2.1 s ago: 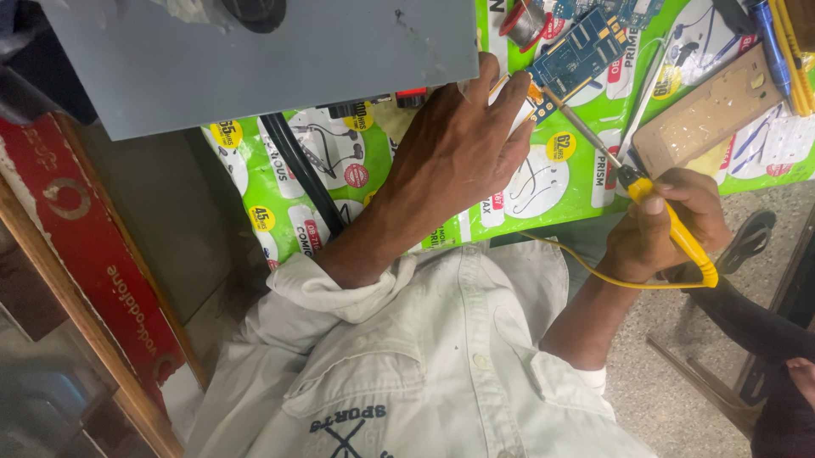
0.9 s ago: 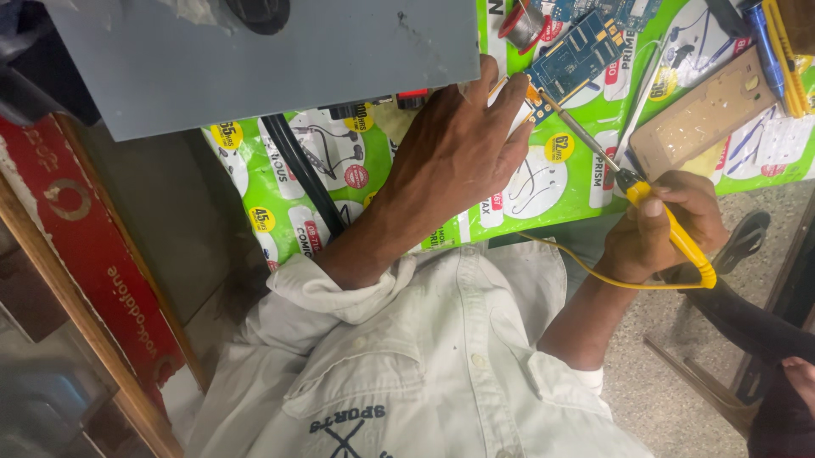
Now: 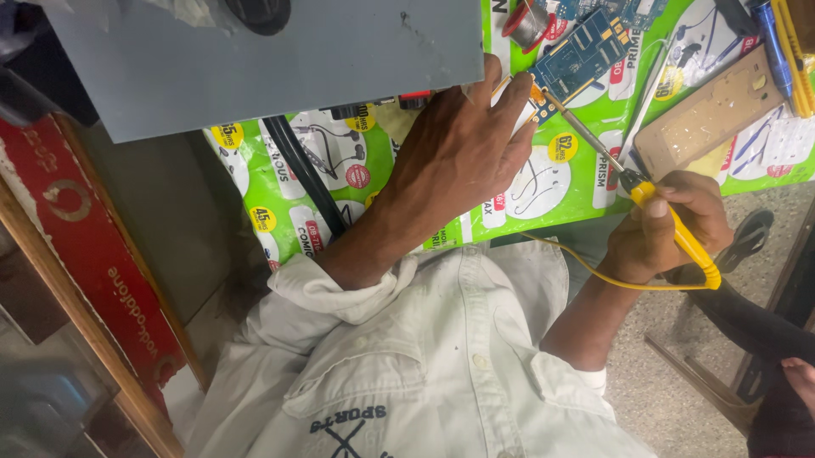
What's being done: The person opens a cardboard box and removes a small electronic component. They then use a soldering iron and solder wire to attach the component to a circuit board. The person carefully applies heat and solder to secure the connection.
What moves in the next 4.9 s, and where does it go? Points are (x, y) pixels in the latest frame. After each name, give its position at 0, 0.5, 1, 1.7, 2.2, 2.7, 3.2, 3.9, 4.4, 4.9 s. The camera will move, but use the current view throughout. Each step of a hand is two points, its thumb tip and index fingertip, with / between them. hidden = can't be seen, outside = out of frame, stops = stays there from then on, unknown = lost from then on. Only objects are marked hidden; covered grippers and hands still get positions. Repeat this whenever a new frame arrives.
yellow-handled soldering iron: (642, 192) (645, 190) (645, 191) (644, 196) (644, 195) (643, 195) (650, 190) (640, 184) (647, 185) (691, 185)
right hand: (657, 202)/(665, 191) (666, 201)/(670, 189) (664, 201)/(670, 189) (662, 207)/(670, 196) (660, 206)/(668, 195) (659, 206)/(668, 193) (666, 203)/(672, 191) (657, 193)/(663, 183) (671, 196)/(671, 183) (742, 204)/(712, 196)

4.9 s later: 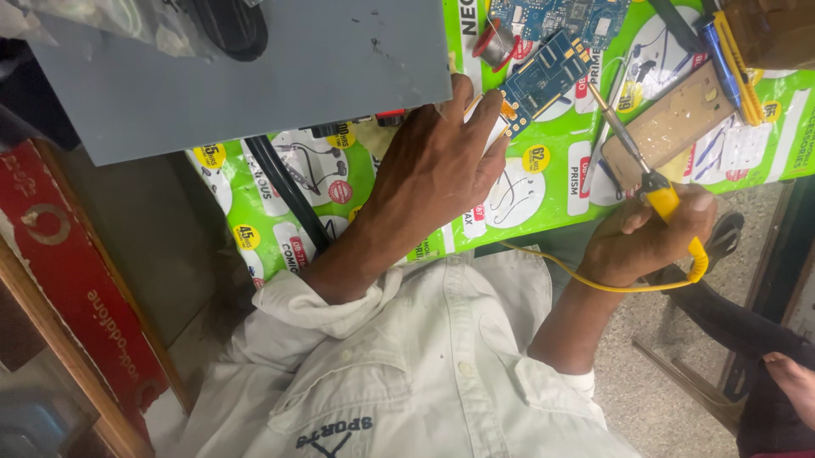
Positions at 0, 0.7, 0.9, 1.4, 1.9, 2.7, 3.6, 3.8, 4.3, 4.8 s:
yellow-handled soldering iron: (656, 190) (607, 211) (605, 209) (607, 207) (609, 205) (612, 206) (612, 203) (611, 201) (603, 201) (601, 198)
right hand: (703, 205)/(675, 199) (621, 220)/(632, 211) (616, 217)/(630, 210) (618, 217)/(632, 209) (623, 211)/(631, 203) (628, 213)/(635, 204) (629, 211)/(634, 201) (627, 208)/(632, 201) (619, 208)/(625, 201) (619, 207)/(623, 195)

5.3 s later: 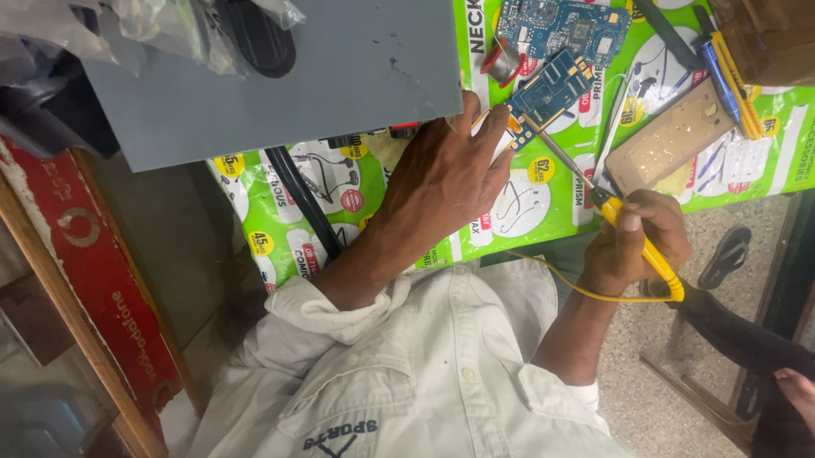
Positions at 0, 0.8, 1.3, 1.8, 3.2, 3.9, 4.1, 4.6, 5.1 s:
yellow-handled soldering iron: (611, 209) (609, 210) (607, 208) (610, 210) (615, 211) (616, 213) (614, 211) (613, 212) (628, 207)
right hand: (629, 216)/(631, 208) (629, 215)/(629, 209) (627, 211)/(629, 206) (630, 213)/(629, 209) (634, 215)/(634, 213) (635, 217)/(636, 215) (633, 215)/(635, 214) (632, 214)/(634, 213) (650, 212)/(646, 209)

